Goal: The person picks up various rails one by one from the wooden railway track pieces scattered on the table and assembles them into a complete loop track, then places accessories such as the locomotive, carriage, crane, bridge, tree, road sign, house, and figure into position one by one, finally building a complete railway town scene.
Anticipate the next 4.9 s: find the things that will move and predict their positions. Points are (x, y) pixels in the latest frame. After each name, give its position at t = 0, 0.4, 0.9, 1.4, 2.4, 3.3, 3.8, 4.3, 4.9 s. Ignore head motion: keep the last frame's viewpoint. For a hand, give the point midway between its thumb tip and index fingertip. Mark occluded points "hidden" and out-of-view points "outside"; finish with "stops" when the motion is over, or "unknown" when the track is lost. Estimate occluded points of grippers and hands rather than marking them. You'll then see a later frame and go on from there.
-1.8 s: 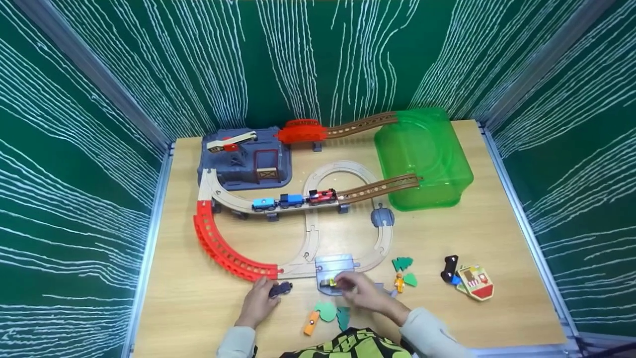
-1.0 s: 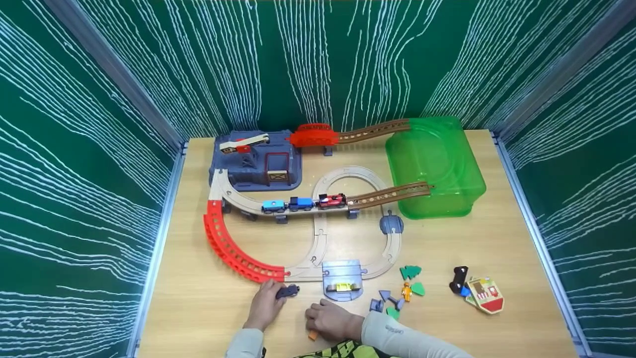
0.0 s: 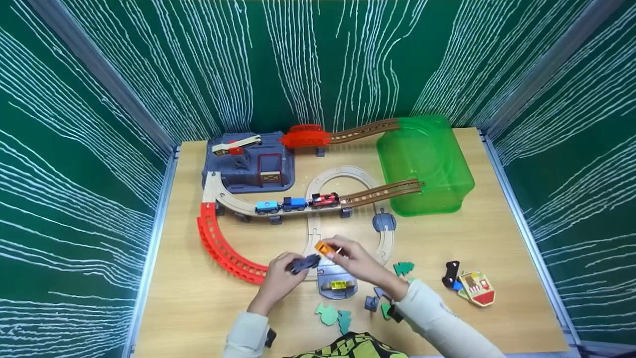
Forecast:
dark toy wagon base: (305, 263) (327, 247) (332, 245) (331, 244) (318, 243) (234, 210) (241, 209) (238, 210) (247, 207)
orange cargo block: (325, 248) (344, 229) (342, 235) (340, 238) (327, 237) (236, 205) (243, 204) (241, 205) (247, 204)
left hand: (319, 263) (341, 247) (351, 245) (351, 243) (339, 239) (247, 205) (251, 203) (251, 203) (263, 200)
right hand: (335, 248) (356, 225) (347, 236) (345, 236) (337, 239) (358, 247) (357, 248) (355, 252) (368, 248)

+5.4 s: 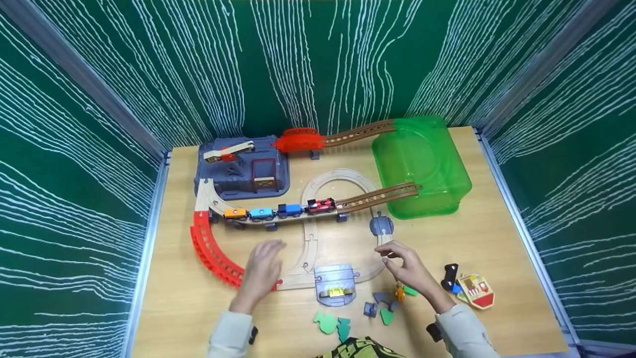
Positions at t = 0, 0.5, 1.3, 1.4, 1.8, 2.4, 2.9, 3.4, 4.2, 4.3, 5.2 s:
red-roofed wooden house: (477, 290) (477, 290) (475, 287) (475, 288) (473, 286) (473, 286) (474, 266) (433, 243) (353, 274) (351, 274) (342, 251)
left hand: (296, 250) (307, 296) (315, 319) (315, 319) (316, 320) (313, 320) (314, 313) (316, 293) (361, 260) (360, 263) (345, 257)
right hand: (391, 254) (436, 254) (488, 272) (488, 276) (487, 284) (486, 285) (489, 263) (448, 242) (371, 266) (369, 266) (366, 252)

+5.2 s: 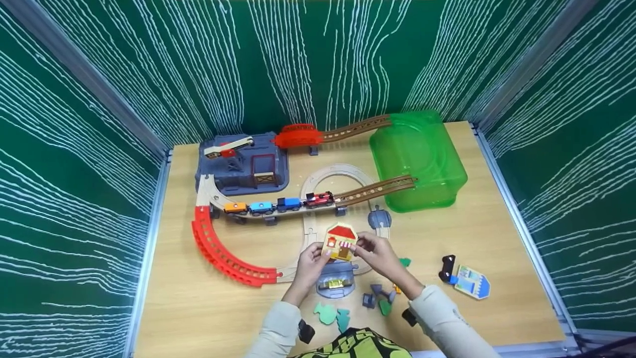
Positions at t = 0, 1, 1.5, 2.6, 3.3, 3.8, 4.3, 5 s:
red-roofed wooden house: (340, 242) (274, 253) (199, 274) (205, 283) stops
left hand: (342, 247) (278, 256) (209, 281) (214, 291) (217, 288) (211, 287) (199, 296) (209, 281)
right hand: (363, 242) (354, 244) (398, 244) (456, 262) (457, 264) (459, 265) (481, 259) (484, 276)

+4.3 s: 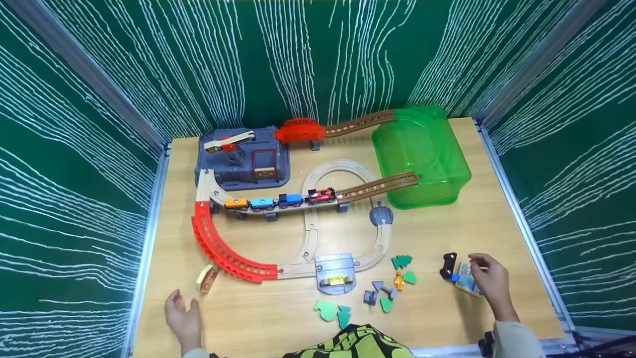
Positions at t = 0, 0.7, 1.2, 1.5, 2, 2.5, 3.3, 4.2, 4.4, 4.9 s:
blue-roofed wooden house: (467, 279) (470, 276) (469, 279) (468, 279) (478, 279) (474, 239) (368, 252) (378, 235) (396, 224) (433, 203)
left hand: (199, 292) (210, 277) (215, 280) (216, 280) (228, 274) (287, 253) (374, 246) (376, 246) (362, 246) (327, 243)
right hand: (483, 258) (486, 274) (484, 275) (484, 274) (500, 269) (496, 226) (383, 227) (384, 231) (402, 221) (440, 200)

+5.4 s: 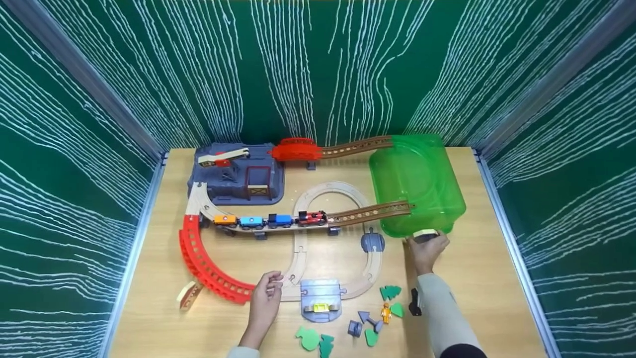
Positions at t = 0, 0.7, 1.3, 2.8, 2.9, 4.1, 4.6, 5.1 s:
black and blue toy truck: hidden hidden hidden (433, 293) (431, 291) (324, 293) (319, 288) (282, 264)
left hand: (294, 276) (291, 278) (289, 280) (283, 291) (284, 291) (345, 289) (335, 286) (299, 267)
right hand: (435, 230) (435, 225) (440, 231) (445, 296) (443, 293) (346, 289) (343, 290) (394, 277)

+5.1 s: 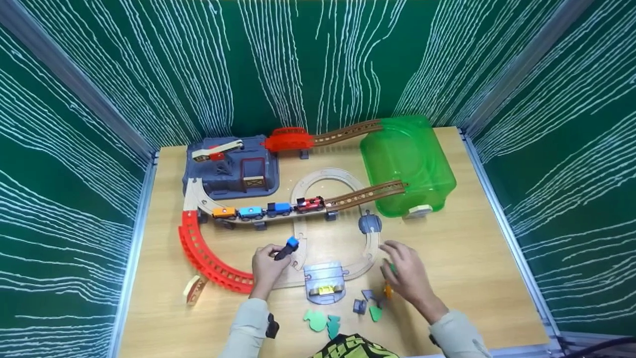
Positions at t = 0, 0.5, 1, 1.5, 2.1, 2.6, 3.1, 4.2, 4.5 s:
dark green toy fir tree: (390, 269) (390, 269) (390, 269) (390, 269) (388, 268) (390, 264) (364, 241) (347, 220) (382, 176)
left hand: (302, 251) (294, 245) (290, 250) (289, 250) (279, 253) (285, 258) (337, 249) (340, 241) (326, 244)
right hand: (395, 252) (415, 260) (417, 268) (420, 270) (400, 265) (401, 260) (377, 237) (367, 218) (401, 175)

